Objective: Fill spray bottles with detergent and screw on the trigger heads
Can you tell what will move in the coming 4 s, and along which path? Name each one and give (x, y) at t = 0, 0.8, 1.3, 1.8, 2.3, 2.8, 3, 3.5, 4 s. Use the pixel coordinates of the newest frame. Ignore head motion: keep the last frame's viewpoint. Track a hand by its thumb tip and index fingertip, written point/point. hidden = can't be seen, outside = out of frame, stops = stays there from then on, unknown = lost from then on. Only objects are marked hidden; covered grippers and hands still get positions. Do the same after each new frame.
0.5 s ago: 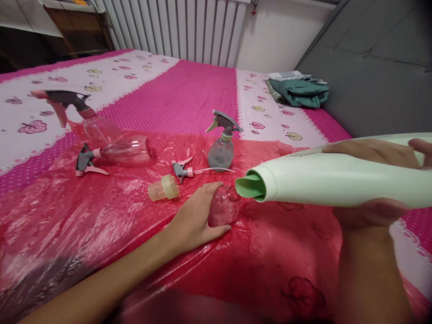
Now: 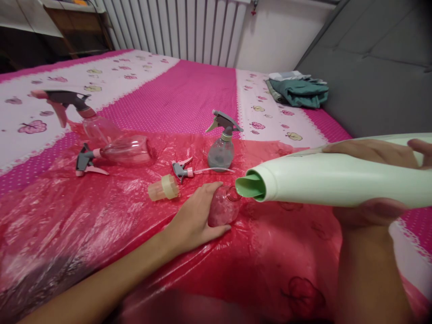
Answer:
right hand: (366, 207)/(321, 161) (365, 205)/(323, 161) (361, 206)/(324, 160) (355, 204)/(321, 160) (361, 208)/(323, 161) (362, 208)/(322, 159) (359, 208)/(322, 161) (367, 208)/(323, 161) (369, 207)/(323, 159)

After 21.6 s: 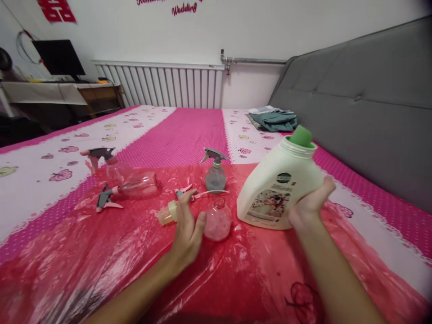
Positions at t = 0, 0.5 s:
left hand: (203, 210)/(198, 192) (163, 220)/(162, 207)

